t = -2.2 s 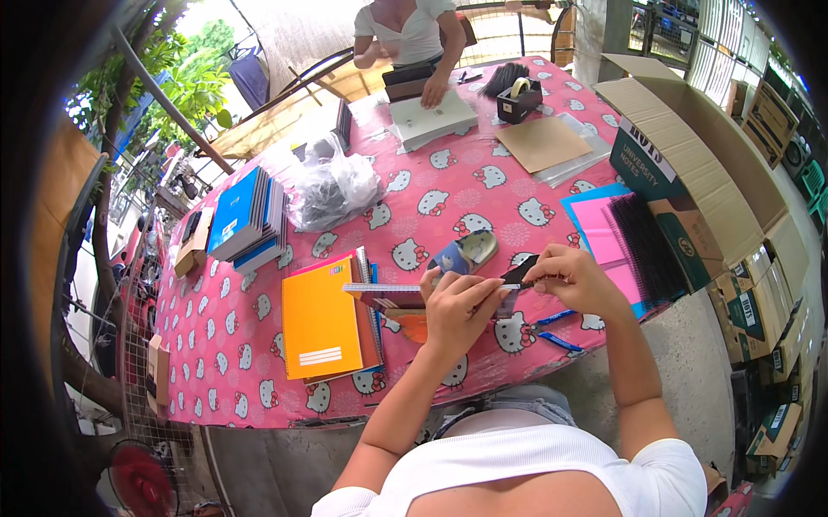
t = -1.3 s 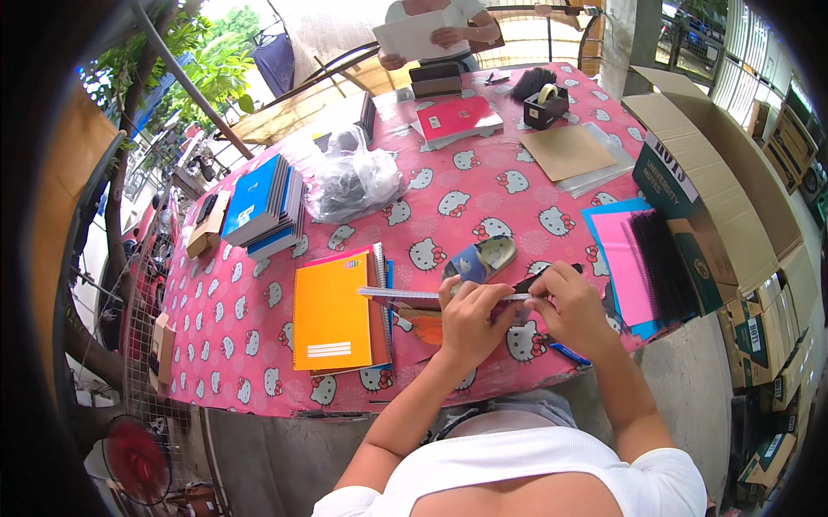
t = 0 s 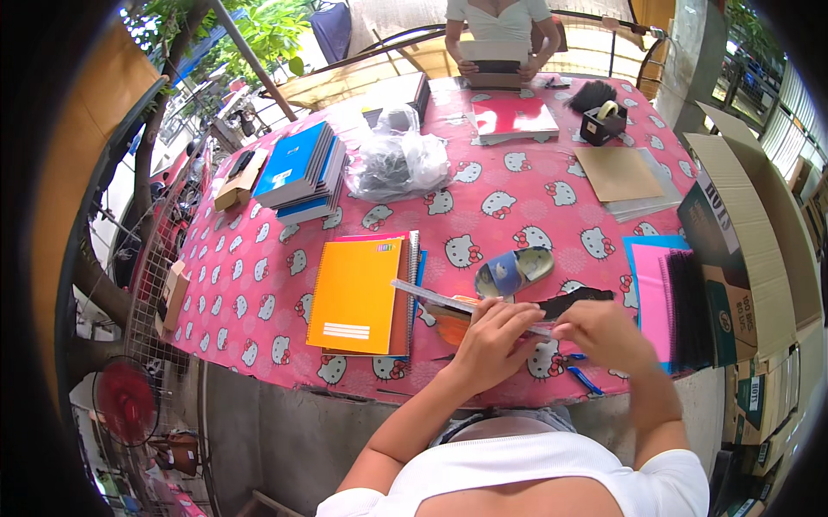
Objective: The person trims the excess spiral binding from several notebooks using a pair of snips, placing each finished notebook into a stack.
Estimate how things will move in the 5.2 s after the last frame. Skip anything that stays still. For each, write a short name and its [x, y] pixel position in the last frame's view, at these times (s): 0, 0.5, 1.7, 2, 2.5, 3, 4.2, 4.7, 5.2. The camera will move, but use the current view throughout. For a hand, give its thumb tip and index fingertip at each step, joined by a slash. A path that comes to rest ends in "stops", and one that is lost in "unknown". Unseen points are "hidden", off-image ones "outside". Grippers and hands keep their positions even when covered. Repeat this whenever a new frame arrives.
purple spiral notebook: [468, 310] [483, 309] [505, 313] [498, 311] [498, 309] [491, 304] [577, 299] [569, 304] [326, 323]
blue slipper: [514, 271] [515, 248] [531, 268] [541, 258] [481, 261] [451, 246] [534, 256] stops
blue-handled snips: [576, 368] [576, 368] [576, 368] [576, 368] [576, 368] [576, 368] [573, 340] [548, 349] [590, 355]
orange notebook stand: [449, 326] [449, 326] [449, 326] [449, 326] [449, 326] [449, 326] [449, 326] [449, 326] [479, 329]
left hand: [538, 334]/[539, 307] [533, 329]/[522, 311] [482, 303]/[464, 284] [475, 302]/[457, 281] [451, 292]/[432, 271] [416, 284]/[403, 260] [545, 292]/[536, 285] [536, 298]/[534, 288] [233, 301]/[237, 298]
right hand: [558, 323]/[565, 318] [536, 271]/[541, 256] [552, 289]/[540, 258] [531, 287]/[518, 259] [504, 284]/[485, 258] [479, 264]/[463, 239] [565, 362]/[593, 329] [568, 342]/[544, 344] [504, 342]/[514, 303]

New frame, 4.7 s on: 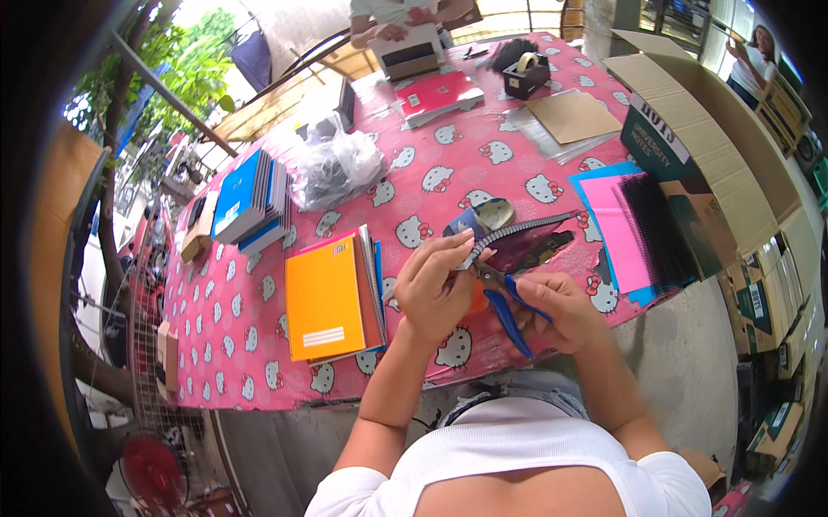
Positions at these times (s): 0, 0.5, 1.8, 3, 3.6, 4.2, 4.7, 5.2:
purple spiral notebook: [511, 247] [261, 320] [295, 287] [338, 332] [392, 405] [363, 402] [349, 398] [341, 399]
stack of spiral notebooks with yellow cover: [331, 297] [331, 297] [331, 297] [385, 269] [436, 365] [405, 362] [388, 372] [374, 375]
blue-handled snips: [505, 297] [568, 301] stops
orange notebook stand: [476, 297] [446, 298] [473, 275] stops
left hand: [477, 250]/[469, 240] [193, 314]/[199, 314] [295, 336]/[309, 326] [322, 339]/[314, 289] [374, 377]/[380, 342] [357, 376]/[366, 310] [332, 364]/[346, 295] [325, 317]/[334, 272]
right hand: [521, 285]/[501, 294] [473, 307]/[470, 266] [356, 297]/[373, 283] [391, 340]/[416, 309] [423, 425]/[473, 409] [398, 423]/[472, 405] [381, 433]/[461, 411] [381, 432]/[462, 418]

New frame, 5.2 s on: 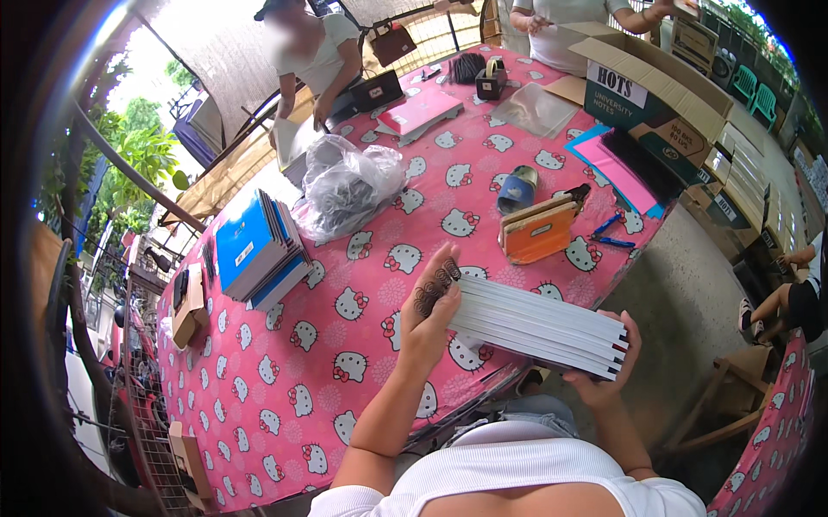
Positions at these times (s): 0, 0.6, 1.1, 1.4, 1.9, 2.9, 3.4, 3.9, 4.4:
purple spiral notebook: [530, 352] [529, 344] [524, 338] [464, 317] [375, 353] stops
stack of spiral notebooks with yellow cover: [533, 323] [534, 317] [529, 303] [454, 297] [376, 360] stops
blue-handled snips: [607, 234] [607, 234] [607, 234] [607, 234] [607, 234] [604, 231] [494, 363] [454, 377] [451, 379]
left hand: [456, 290]/[443, 246] [492, 338]/[466, 254] [489, 349]/[487, 317] [430, 315]/[417, 298] [349, 341]/[353, 345] outside [440, 414]/[420, 410] [443, 399]/[431, 403] [441, 399]/[434, 401]
right hand: [562, 381]/[626, 312] [559, 370]/[617, 310] [539, 365]/[566, 329] [497, 340]/[516, 304] [425, 359]/[436, 336] [606, 237]/[605, 213] [496, 371]/[497, 351] [458, 386]/[450, 360] [455, 388]/[467, 361]

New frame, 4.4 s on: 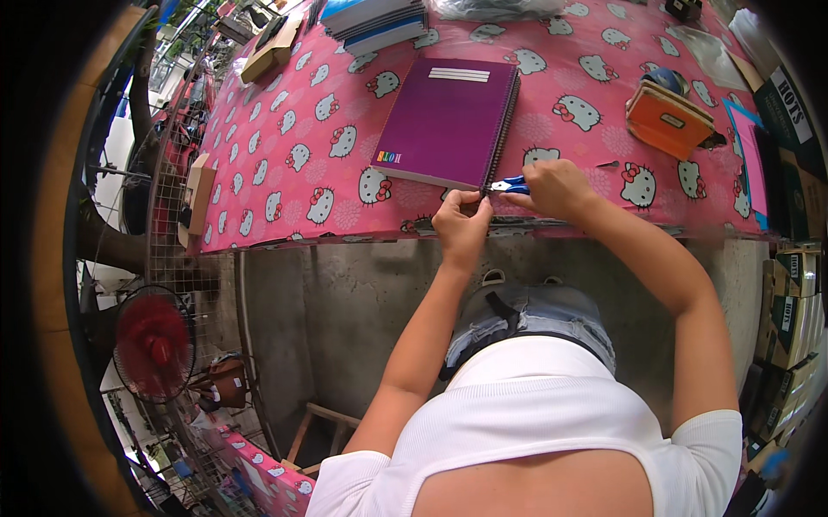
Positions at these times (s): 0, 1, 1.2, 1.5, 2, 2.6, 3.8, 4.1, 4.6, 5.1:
blue-handled snips: [510, 186] [504, 187] [509, 191] [511, 188] [508, 191] [508, 192] [507, 194] [508, 196] [570, 168] [570, 168]
left hand: [487, 198]/[479, 197] [488, 199]/[473, 196] [481, 199]/[468, 199] [492, 202]/[478, 201] [492, 202]/[483, 205] [487, 201]/[469, 198] [485, 208]/[477, 199] [491, 207]/[484, 201] [498, 169]/[494, 154] [478, 81]/[470, 77]
right hand: [508, 198]/[534, 182] [506, 201]/[527, 175] [512, 205]/[534, 190] [515, 200]/[529, 170] [510, 202]/[531, 183] [513, 204]/[530, 179] [511, 208]/[527, 182] [506, 212]/[530, 195] [521, 138]/[499, 137] outside/[553, 8]

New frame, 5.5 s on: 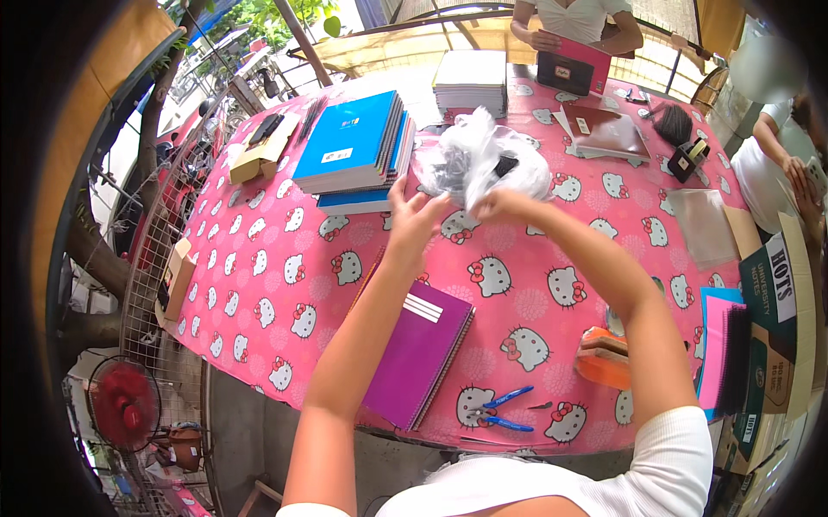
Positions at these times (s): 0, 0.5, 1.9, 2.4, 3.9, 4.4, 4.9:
plastic bag of spiral offcuts: [479, 162] [478, 186] [492, 176] [487, 177] [498, 158] [508, 152] [503, 164]
left hand: [438, 201]/[406, 184] [454, 217]/[433, 185] [424, 161]/[429, 145] [443, 182]/[426, 157] [439, 128]/[420, 120] [447, 117]/[425, 118] [411, 115]/[425, 110]
right hand: [475, 219]/[471, 214] [482, 177]/[497, 167] [568, 157]/[566, 151] [539, 194]/[541, 182] [569, 117]/[564, 108] [564, 114]/[577, 108] [587, 146]/[577, 143]

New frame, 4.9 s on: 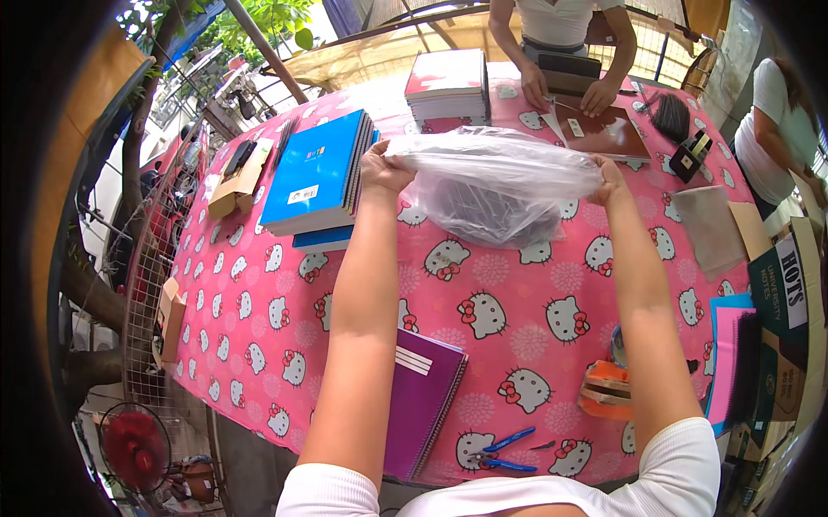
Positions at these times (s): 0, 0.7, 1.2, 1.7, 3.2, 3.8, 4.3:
blue-handled snips: [502, 452] [502, 452] [502, 452] [502, 452] [441, 472] [441, 470] [447, 467]
plastic bag of spiral offcuts: [492, 185] [491, 193] [492, 183] [492, 189] [454, 384] [454, 384] hidden
left hand: [385, 136]/[400, 129] [435, 158]/[389, 136] [488, 227]/[475, 212] [467, 198]/[439, 163] [440, 412]/[444, 385] unknown
right hand: [584, 154]/[573, 151] [522, 164]/[514, 166] [515, 126]/[501, 112] [555, 246]/[552, 220] [442, 479]/[446, 459] [450, 472]/[443, 458] [451, 475]/[455, 450]

